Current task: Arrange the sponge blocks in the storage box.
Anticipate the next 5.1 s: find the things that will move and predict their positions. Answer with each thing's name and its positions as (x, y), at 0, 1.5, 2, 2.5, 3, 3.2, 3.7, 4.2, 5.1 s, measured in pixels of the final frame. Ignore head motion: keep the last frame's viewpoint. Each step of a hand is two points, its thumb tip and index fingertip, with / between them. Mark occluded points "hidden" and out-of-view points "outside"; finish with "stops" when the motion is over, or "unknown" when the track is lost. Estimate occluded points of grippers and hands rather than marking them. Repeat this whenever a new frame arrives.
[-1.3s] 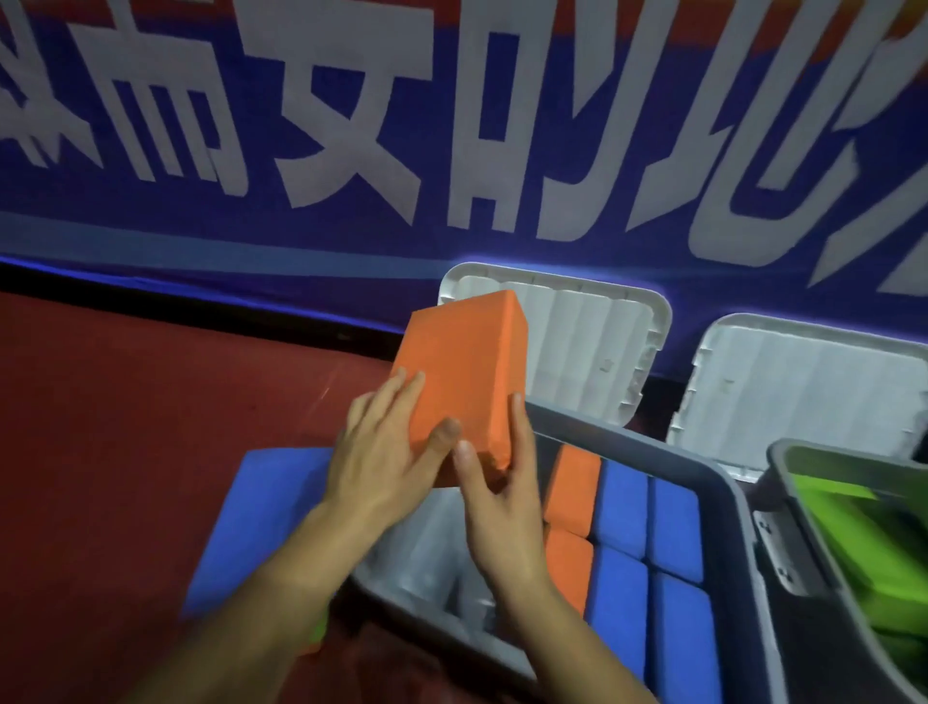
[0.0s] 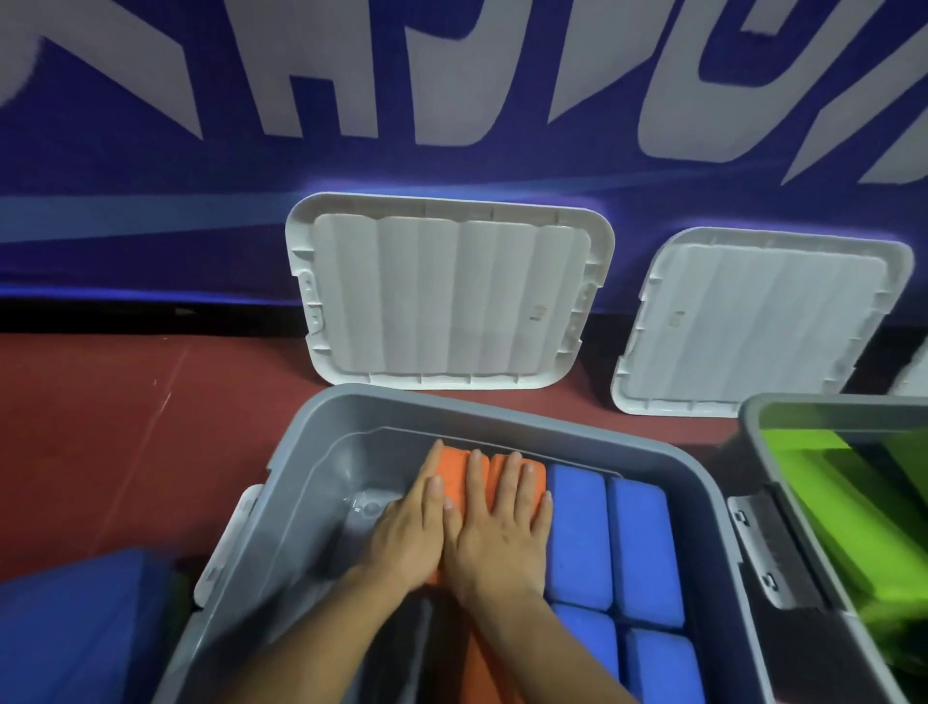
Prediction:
orange sponge block: (455, 486) (431, 556) stops
blue sponge block: (80, 631) (92, 584) (324, 545) (432, 668) (417, 687) (420, 668) (413, 680) (416, 664) (416, 664)
left hand: (437, 480)/(439, 439) outside outside/(34, 457) (422, 635)/(424, 521) (409, 612)/(405, 556) (410, 615)/(396, 561) (410, 610)/(388, 552) outside outside
right hand: (455, 495)/(489, 448) outside/(115, 594) outside/(399, 583) outside/(528, 566) (416, 684)/(471, 585) (426, 662)/(466, 585) (417, 658)/(452, 580) outside/(34, 582) outside/(45, 565)

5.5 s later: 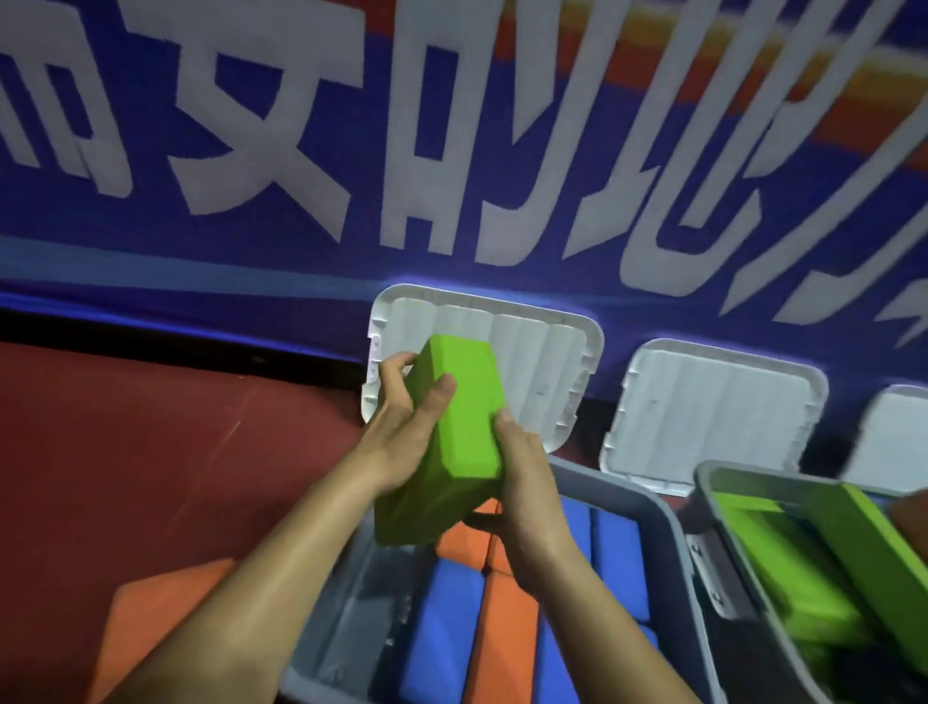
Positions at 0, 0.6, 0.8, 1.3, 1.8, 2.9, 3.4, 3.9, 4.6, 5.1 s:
green sponge block: (447, 435) (431, 476) (427, 497) stops
orange sponge block: (152, 617) (152, 617) (152, 617) (152, 617) (152, 617) (132, 631) (180, 457) (419, 560) (392, 607) (389, 620)
left hand: (448, 379)/(427, 362) (433, 430)/(432, 420) (422, 458)/(421, 448) (421, 472)/(412, 461) (281, 489)/(279, 466) (152, 629)/(91, 607) (193, 431)/(153, 390) (422, 425)/(414, 429) (411, 502)/(415, 495) (396, 560)/(393, 537)
right hand: (499, 409)/(479, 431) (439, 444)/(474, 421) (433, 467)/(468, 443) (434, 482)/(466, 459) (340, 450)/(348, 427) (180, 617)/(219, 611) (300, 422)/(300, 426) (448, 476)/(475, 436) (408, 526)/(449, 483) (404, 588)/(440, 541)

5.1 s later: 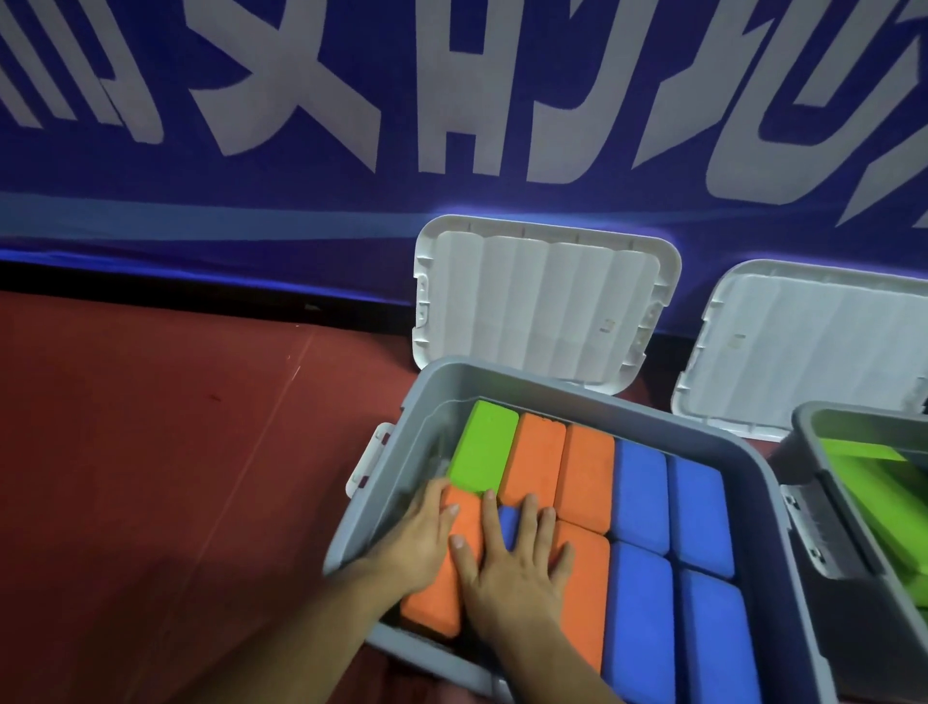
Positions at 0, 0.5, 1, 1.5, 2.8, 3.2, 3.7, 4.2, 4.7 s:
orange sponge block: (447, 563) (449, 560) (460, 543) stops
left hand: (452, 505)/(448, 482) (462, 487)/(454, 453) (716, 538)/(669, 476) (806, 520)/(770, 473) outside outside outside outside outside
right hand: (460, 533)/(496, 487) (505, 539)/(522, 493) (729, 627)/(733, 600) (772, 577)/(785, 518) outside outside outside outside outside

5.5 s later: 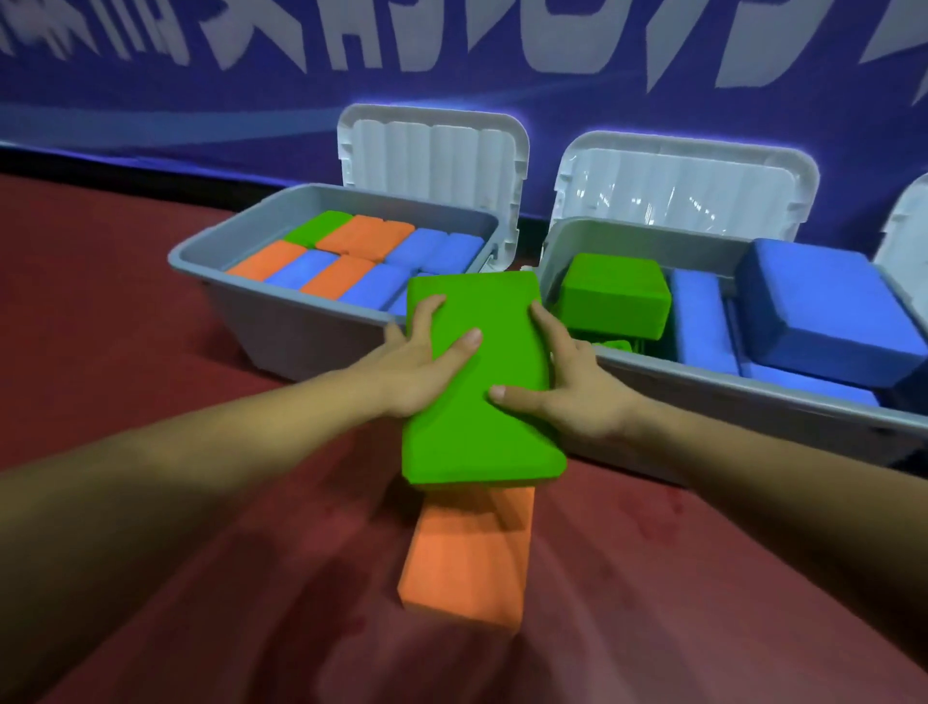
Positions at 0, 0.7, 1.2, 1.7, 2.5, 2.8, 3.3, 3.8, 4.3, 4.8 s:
green sponge block: (478, 377) (476, 503) (478, 521) stops
green sponge block: (613, 295) (613, 295) (613, 295) (622, 289) (546, 277) (479, 376) (494, 463) (644, 364) stops
blue sponge block: (829, 311) (829, 311) (829, 311) (829, 311) (829, 311) (829, 311) (829, 311) (829, 311) (816, 309) (624, 264)
left hand: (480, 331)/(439, 297) (487, 449)/(449, 436) (628, 285)/(609, 269) (628, 281)/(578, 262) (546, 252)/(509, 231) (483, 372)/(453, 306) (509, 428)/(478, 388) (770, 253)/(714, 272) (849, 292)/(792, 269) (659, 242)/(597, 204)
right hand: (483, 398)/(528, 307) (514, 475)/(528, 424) (679, 300)/(699, 287) (668, 294)/(675, 294) (581, 280)/(589, 238) (485, 399)/(531, 368) (530, 442)/(535, 406) (800, 305)/(806, 290) (885, 315)/outside (672, 251)/(697, 235)

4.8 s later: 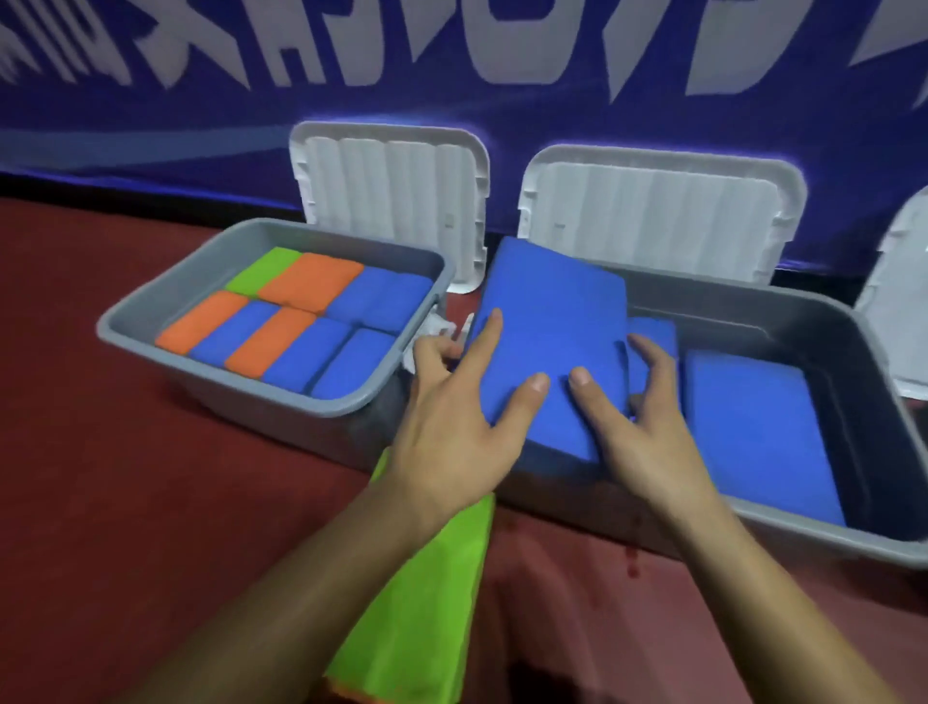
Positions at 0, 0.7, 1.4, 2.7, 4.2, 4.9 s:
blue sponge block: (548, 348) (403, 590) (362, 566) stops
blue sponge block: (757, 433) (757, 433) (757, 433) (697, 415) (278, 535) (278, 535)
left hand: (540, 387)/(493, 313) (385, 535)/(351, 447) (619, 469)/(563, 413) (736, 395)/(680, 373) (712, 341)/(632, 334) (773, 377)/(708, 352)
right hand: (570, 375)/(614, 335) (381, 664)/(400, 500) (663, 408)/(676, 387) (759, 406)/(787, 398) (689, 381)/(688, 361) (824, 409)/(828, 394)

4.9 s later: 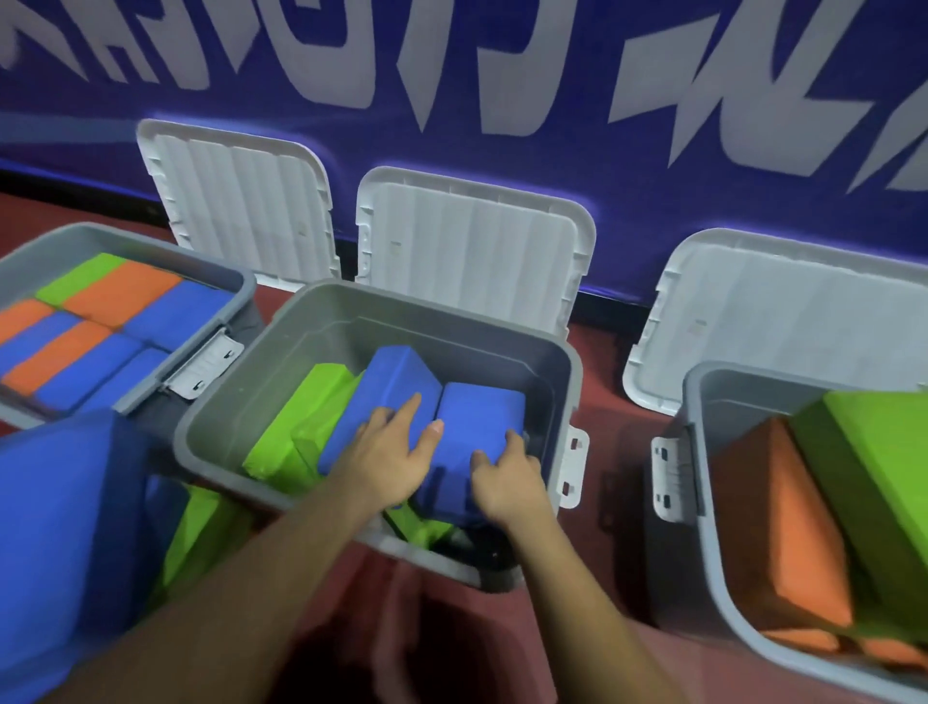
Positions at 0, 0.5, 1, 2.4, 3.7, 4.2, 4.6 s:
blue sponge block: (471, 443) (475, 433) (492, 405) (523, 375) (20, 441) (24, 458) outside
left hand: (434, 426)/(410, 395) (470, 445)/(450, 429) (471, 335)/(483, 351) (497, 350)/(501, 335) outside outside (168, 323)/(135, 318)
right hand: (480, 454)/(514, 435) (476, 457)/(509, 456) (511, 393)/(510, 413) (509, 372)/(561, 350) outside (304, 401)/(305, 384) (341, 395)/(345, 374)

